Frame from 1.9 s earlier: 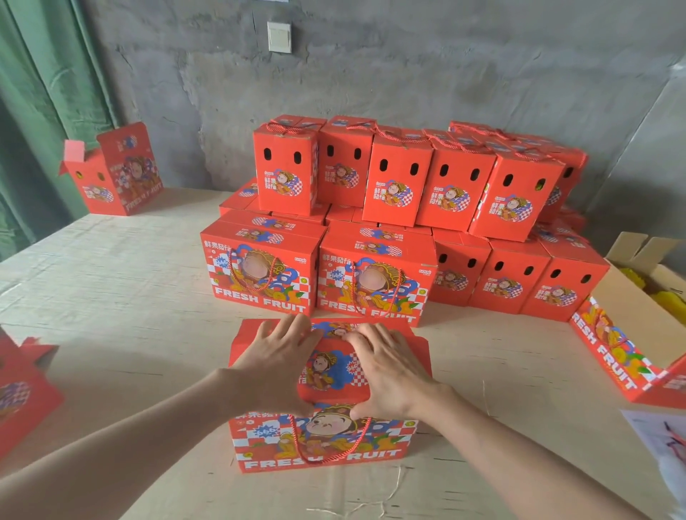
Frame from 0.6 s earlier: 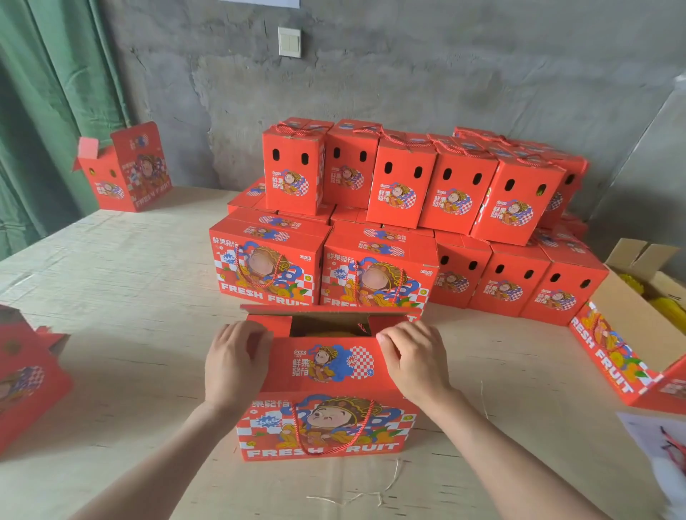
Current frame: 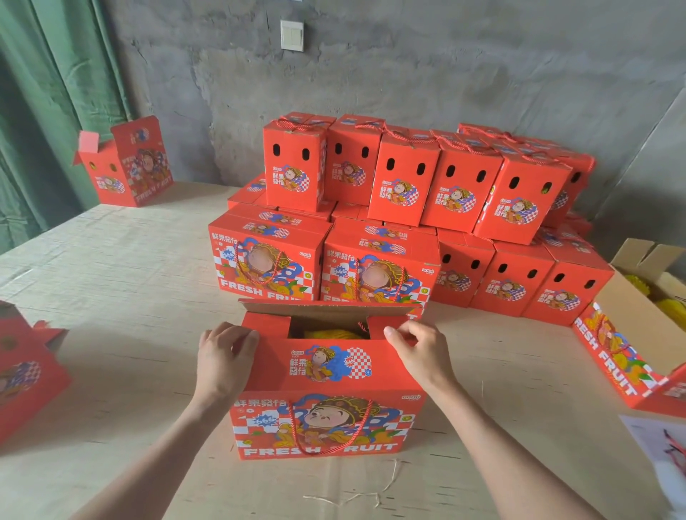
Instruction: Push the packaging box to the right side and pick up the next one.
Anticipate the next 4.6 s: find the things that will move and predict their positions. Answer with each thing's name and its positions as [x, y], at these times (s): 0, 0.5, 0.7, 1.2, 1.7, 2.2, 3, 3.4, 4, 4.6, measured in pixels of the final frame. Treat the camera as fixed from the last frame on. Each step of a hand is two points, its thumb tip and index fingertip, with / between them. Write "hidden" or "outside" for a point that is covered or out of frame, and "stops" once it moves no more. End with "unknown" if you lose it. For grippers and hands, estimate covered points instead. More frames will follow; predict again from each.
left hand: [251, 328]/[253, 334] [258, 328]/[261, 340] [259, 331]/[264, 344] [252, 335]/[253, 329] [253, 332]/[249, 302] [291, 339]/[256, 317] [292, 334]/[300, 305] [309, 342]/[307, 303] [321, 339]/[308, 301] [296, 341]/[309, 311]
right hand: [387, 330]/[397, 346] [382, 328]/[392, 345] [374, 333]/[381, 340] [373, 335]/[383, 342] [381, 339]/[403, 299] [377, 346]/[366, 316] [367, 339]/[353, 314] [363, 337]/[347, 310] [356, 339]/[344, 313] [347, 338]/[330, 315]

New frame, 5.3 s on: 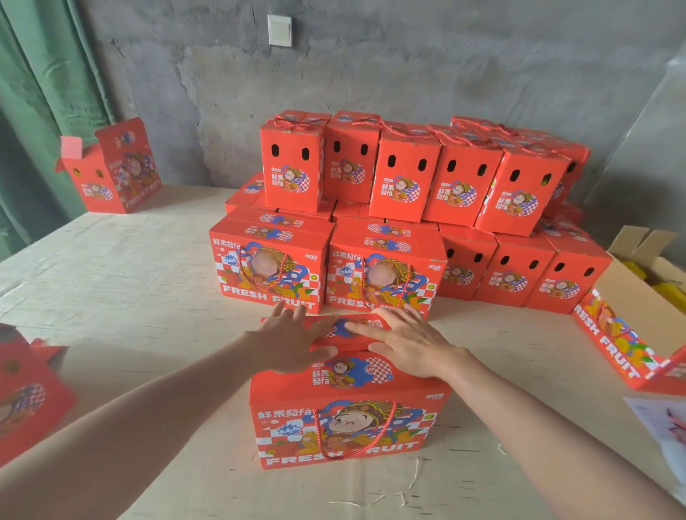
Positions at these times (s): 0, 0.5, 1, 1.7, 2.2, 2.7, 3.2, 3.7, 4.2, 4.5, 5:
red fresh fruit gift box with rope handles: [348, 388] [346, 388] [347, 387] [348, 389] [350, 389] [352, 387] [389, 380] [398, 380] [405, 381] [417, 352] [417, 347]
left hand: [337, 346]/[338, 309] [345, 343]/[354, 310] [349, 343]/[357, 309] [360, 337]/[356, 304] [356, 351]/[333, 317] [369, 366]/[340, 329] [336, 335]/[270, 326] [343, 304]/[338, 292] [332, 296]/[342, 268] [356, 326]/[345, 271] [363, 335]/[337, 279]
right hand: [368, 341]/[347, 318] [427, 341]/[400, 318] [407, 336]/[400, 317] [386, 350]/[377, 312] [385, 349]/[367, 324] [387, 334]/[369, 317] [428, 331]/[433, 339] [411, 296]/[404, 284] [380, 263]/[384, 267] [399, 201]/[405, 205] [411, 236]/[396, 204]

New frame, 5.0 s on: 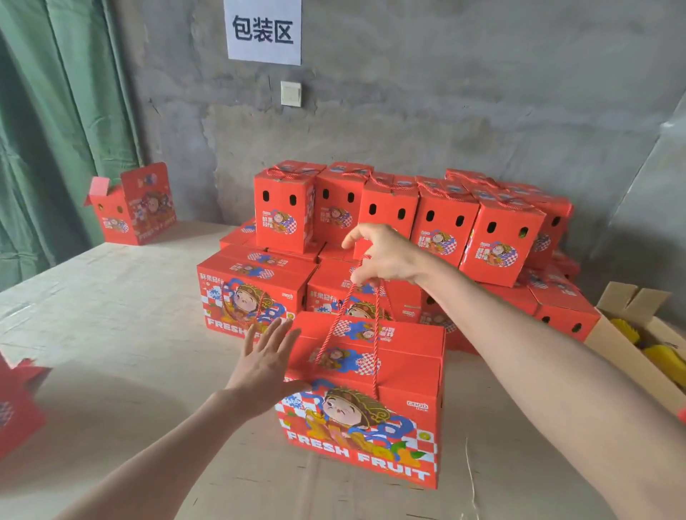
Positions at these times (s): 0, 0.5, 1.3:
red fresh fruit gift box with rope handles: [362, 395] [366, 391] [361, 349]
left hand: [314, 378]/[297, 320] [313, 376]/[319, 344] [302, 344]/[323, 305]
right hand: [358, 282]/[346, 252] [366, 318]/[367, 293] [414, 370]/[393, 324]

